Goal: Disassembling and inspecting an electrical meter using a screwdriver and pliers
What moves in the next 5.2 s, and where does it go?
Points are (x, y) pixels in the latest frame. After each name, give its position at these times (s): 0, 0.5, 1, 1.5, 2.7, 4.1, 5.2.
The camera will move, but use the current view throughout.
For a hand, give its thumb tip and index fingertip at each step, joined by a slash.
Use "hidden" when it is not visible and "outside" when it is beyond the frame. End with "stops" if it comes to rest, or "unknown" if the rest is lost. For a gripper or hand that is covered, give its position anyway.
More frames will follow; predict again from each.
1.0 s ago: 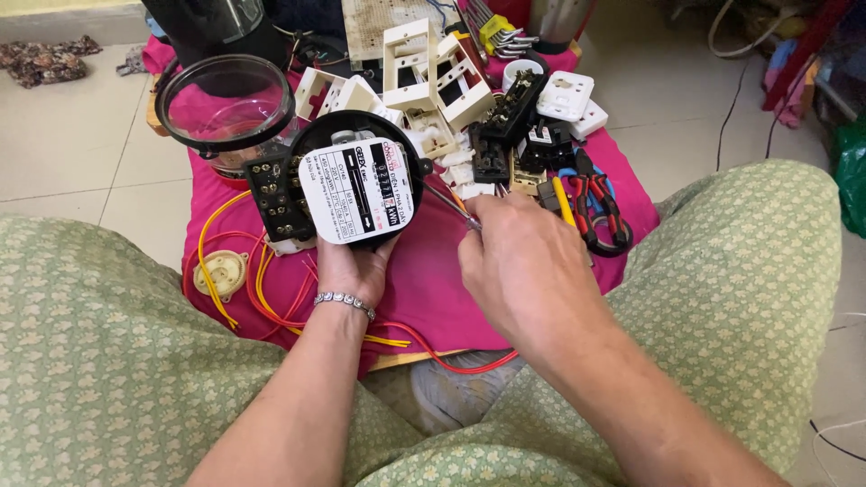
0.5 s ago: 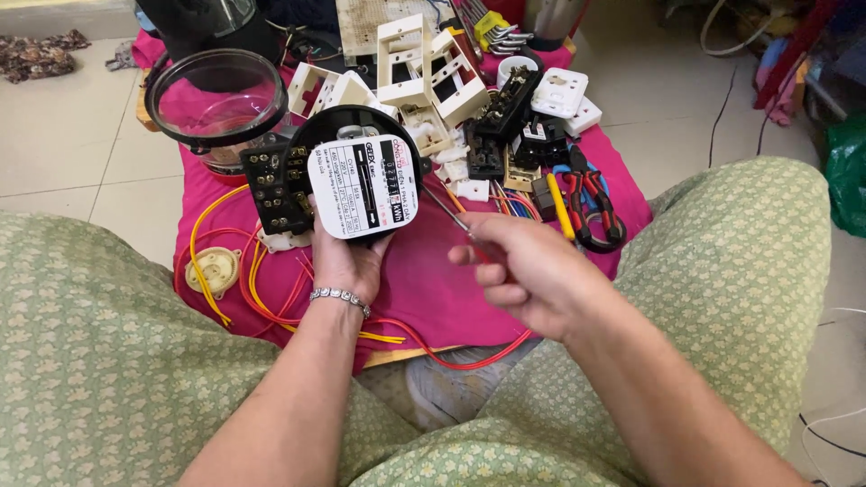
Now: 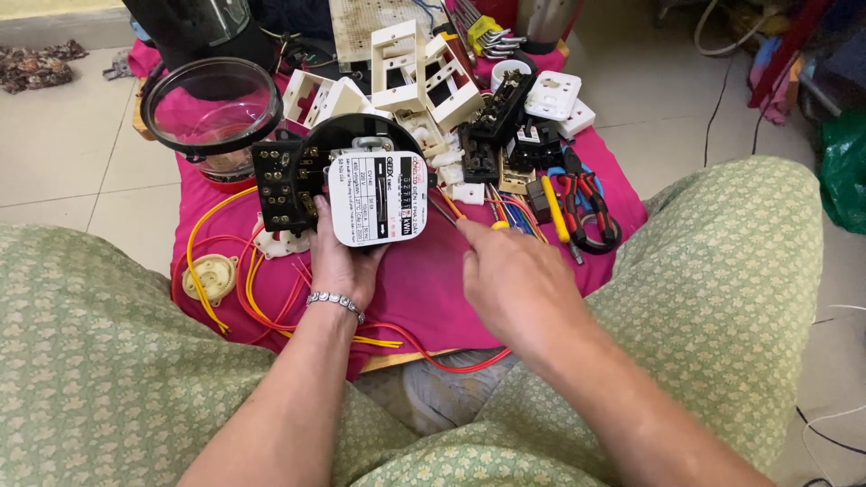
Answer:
black electric meter with white faceplate: (356, 187) (348, 187) (343, 187) (340, 184) (338, 185) (337, 184) (273, 188)
long-shaft screwdriver with red handle: (461, 227) (471, 220) (461, 218) (461, 216) (465, 216) (484, 216) (417, 115)
left hand: (315, 184)/(341, 200) (305, 185)/(346, 191) (305, 190)/(342, 194) (317, 197)/(342, 195) (320, 203)/(343, 199) (327, 204)/(343, 190) (280, 217)/(295, 196)
right hand: (471, 258)/(456, 241) (481, 235)/(465, 222) (468, 233)/(463, 234) (470, 240)/(456, 221) (479, 230)/(461, 215) (501, 231)/(489, 210) (445, 126)/(429, 113)

